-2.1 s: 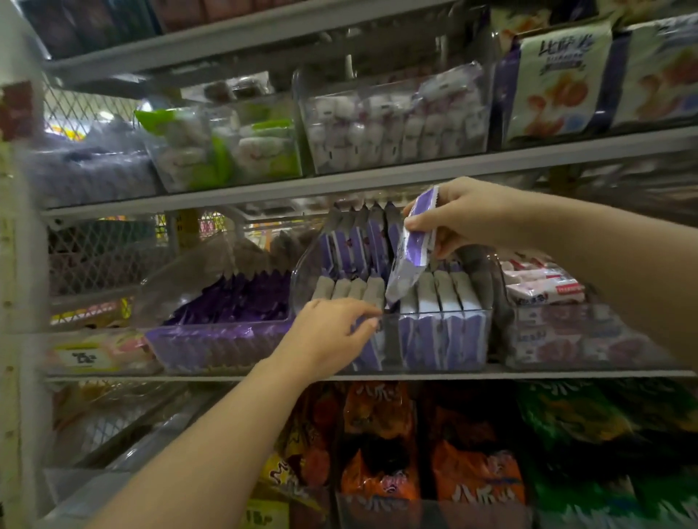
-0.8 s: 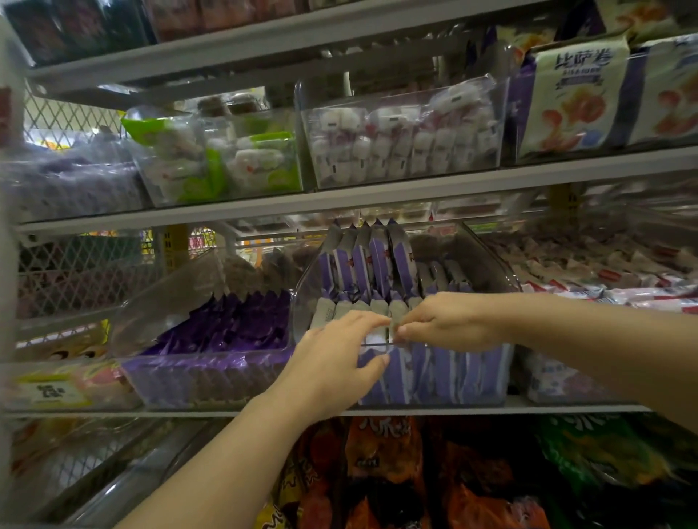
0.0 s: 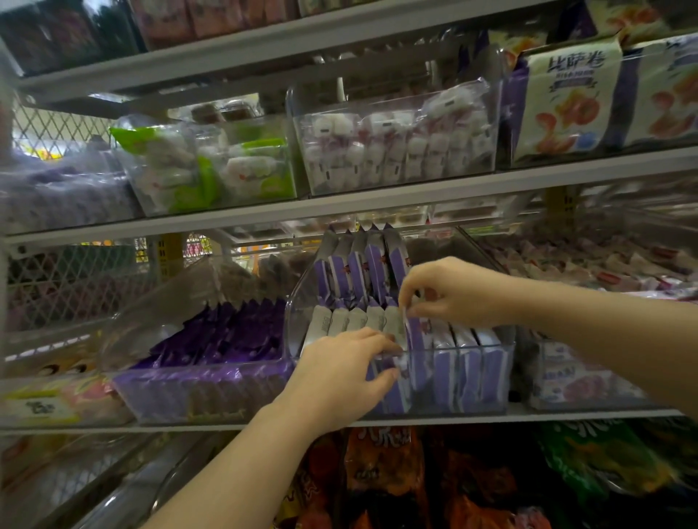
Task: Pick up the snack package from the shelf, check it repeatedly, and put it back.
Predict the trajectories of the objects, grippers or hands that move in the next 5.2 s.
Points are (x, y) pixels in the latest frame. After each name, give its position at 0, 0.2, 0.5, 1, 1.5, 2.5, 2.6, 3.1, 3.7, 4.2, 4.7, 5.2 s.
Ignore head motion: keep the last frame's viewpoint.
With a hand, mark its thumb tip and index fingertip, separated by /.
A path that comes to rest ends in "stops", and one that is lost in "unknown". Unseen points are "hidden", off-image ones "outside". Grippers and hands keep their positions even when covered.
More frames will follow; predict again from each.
purple and white seaweed roll packet: (418, 349) (409, 298) (411, 281) (278, 387) outside outside outside outside outside outside outside outside
left hand: (402, 363)/(406, 341) (403, 365)/(406, 342) (361, 336)/(387, 328) (264, 336)/(282, 333) (289, 505)/(283, 465) (218, 498)/(246, 500) (210, 498)/(239, 496) outside/(271, 520) outside/(268, 489) outside/(285, 505) outside/(242, 487) outside/(240, 508)
right hand: (403, 309)/(395, 310) (405, 256)/(401, 262) (405, 206)/(419, 236) (290, 424)/(307, 385) (300, 464)/(284, 470) (290, 502)/(261, 526) outside outside (276, 526)/(253, 513) outside/(278, 506) outside/(285, 511) outside/(255, 499)

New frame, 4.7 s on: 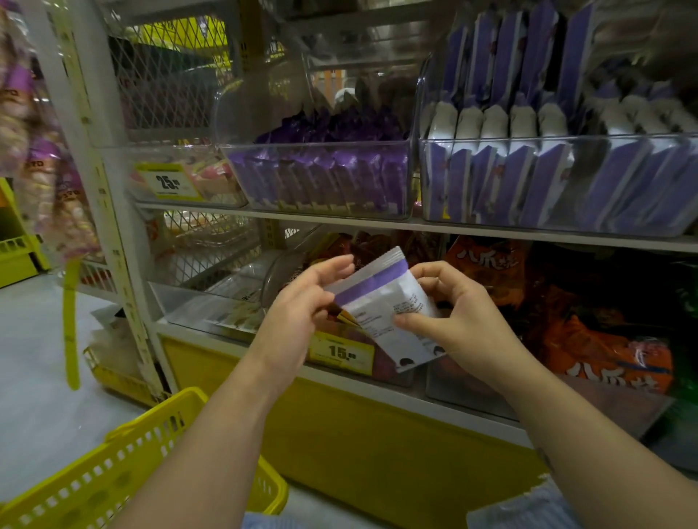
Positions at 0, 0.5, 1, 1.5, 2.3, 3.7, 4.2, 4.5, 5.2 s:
purple and white seaweed roll packet: (387, 311) (369, 310) (345, 291) (348, 275) (337, 266) (554, 1) (642, 37) (613, 61) (592, 95)
left hand: (335, 293)/(357, 259) (367, 294)/(358, 272) (307, 268)/(310, 256) (327, 259)/(273, 240) (362, 300)/(334, 259) (566, 36)/outside (615, 47)/outside (589, 56)/(607, 40) (588, 79)/(587, 63)
right hand: (391, 318)/(399, 284) (375, 333)/(374, 266) (406, 301)/(408, 296) (405, 282)/(418, 294) (381, 300)/(395, 309) (532, 130)/(577, 27) (658, 59)/(612, 106) (641, 112)/(606, 127) (607, 141)/(584, 152)

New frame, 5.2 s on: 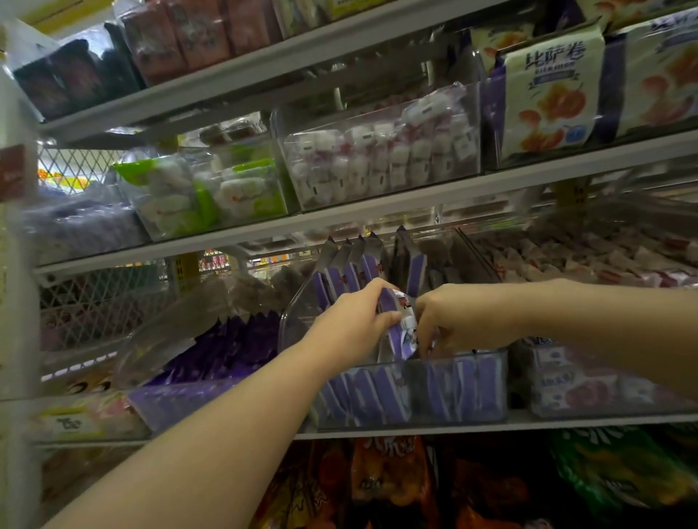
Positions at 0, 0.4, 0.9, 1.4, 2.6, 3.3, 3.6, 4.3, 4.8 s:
purple and white seaweed roll packet: (399, 325) (412, 357) (418, 374) stops
purple and white seaweed roll packet: (438, 382) (436, 324) (432, 292) (380, 303) outside outside outside outside outside
left hand: (398, 310)/(396, 296) (417, 346)/(415, 316) (411, 332)/(412, 341) (333, 295)/(369, 310) (255, 491)/(272, 486) (236, 503)/(261, 502) (236, 517)/(263, 513) outside/(264, 473) outside/(280, 495)
right hand: (424, 352)/(415, 357) (419, 280)/(415, 287) (405, 274)/(414, 262) (384, 284)/(399, 276) (297, 486)/(281, 492) (291, 501)/(271, 514) outside (283, 520)/(274, 523) outside

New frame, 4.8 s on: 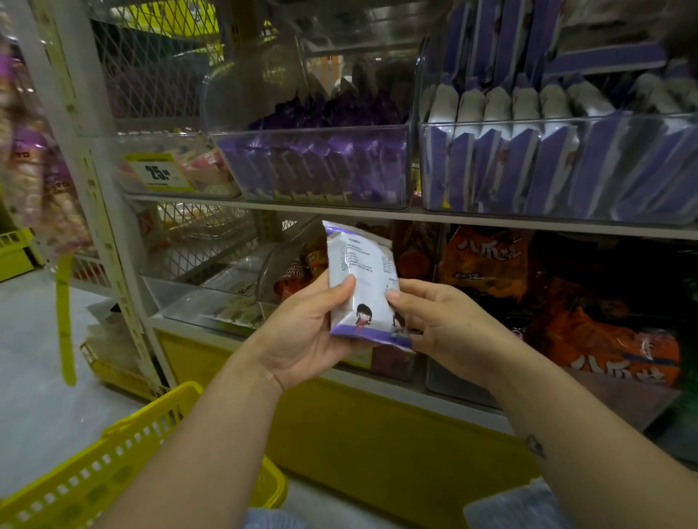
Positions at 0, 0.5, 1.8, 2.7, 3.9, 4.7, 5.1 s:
purple and white seaweed roll packet: (364, 287) (371, 287) (371, 282) (385, 274) (370, 274) outside (644, 46)
left hand: (361, 281)/(384, 261) (351, 280)/(355, 244) (328, 260)/(302, 220) (386, 302)/(341, 235) (368, 267)/(357, 250) (637, 54)/(678, 33) (632, 133)/(614, 122)
right hand: (381, 293)/(366, 288) (381, 318)/(385, 278) (374, 302)/(367, 245) (388, 278)/(383, 239) (402, 327)/(373, 245) outside outside

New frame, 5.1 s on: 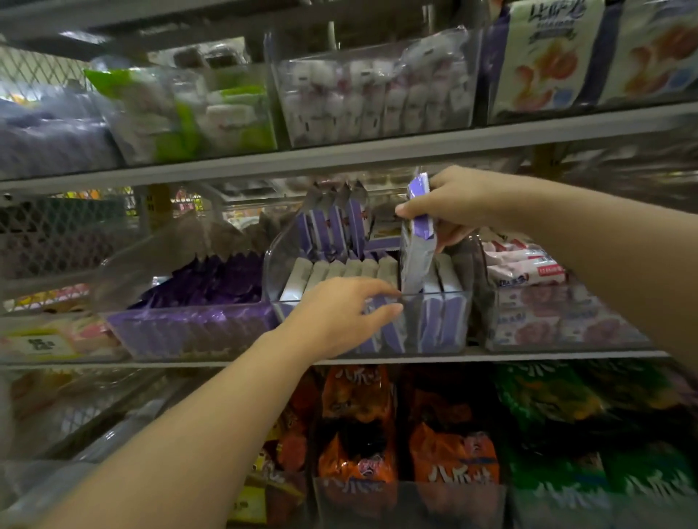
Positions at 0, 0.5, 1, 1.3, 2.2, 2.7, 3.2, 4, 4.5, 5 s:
purple and white seaweed roll packet: (418, 235) (402, 270) (409, 294) (410, 307) stops
purple and white seaweed roll packet: (431, 311) (431, 311) (431, 311) (431, 311) (431, 311) (432, 308) (429, 286) (385, 198) (235, 328) (239, 426)
purple and white seaweed roll packet: (386, 232) (386, 232) (386, 232) (382, 249) (391, 222) (398, 233) stops
left hand: (401, 303)/(399, 290) (393, 311)/(392, 284) (394, 310)/(385, 283) (393, 309)/(386, 276) (396, 277)/(396, 275) (403, 276)/(410, 284) (404, 275)/(411, 290) (333, 209)/(372, 251) (229, 334)/(241, 320) (240, 437)/(231, 406)
right hand: (391, 208)/(408, 221) (375, 276)/(397, 242) (401, 278)/(404, 267) (391, 286)/(416, 299) (416, 241)/(411, 240) (432, 295)/(411, 297) (417, 263)/(411, 269) (421, 150)/(413, 155) (278, 352)/(262, 349) (249, 394)/(238, 394)

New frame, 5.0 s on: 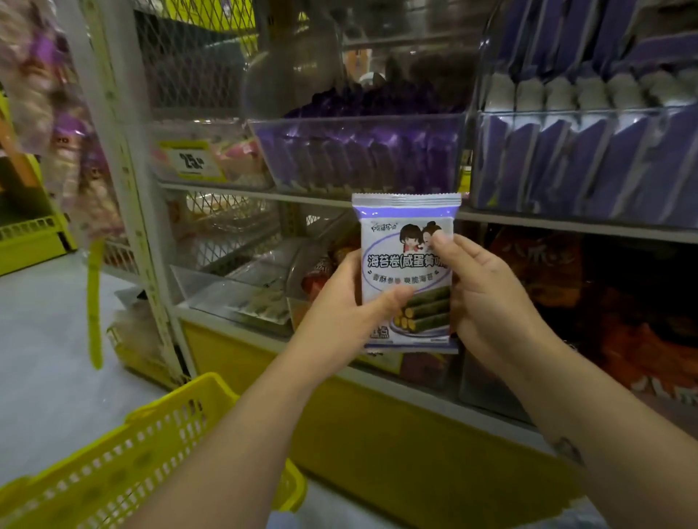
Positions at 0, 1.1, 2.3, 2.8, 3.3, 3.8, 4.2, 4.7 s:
purple and white seaweed roll packet: (407, 273) (392, 329) (413, 277) (380, 268) (394, 289) (388, 295) (386, 300) (390, 302)
left hand: (420, 282)/(396, 251) (357, 261)/(389, 277) (394, 322)/(385, 260) (388, 286)/(386, 251) (360, 292)/(371, 256) (371, 282)/(351, 231) (371, 308)/(353, 244) (357, 284)/(355, 258)
right hand: (430, 237)/(408, 237) (427, 270)/(403, 280) (424, 282)/(407, 293) (409, 275)/(385, 257) (419, 285)/(416, 261) (389, 301)/(396, 261) (376, 316)/(378, 270) (384, 304)/(383, 266)

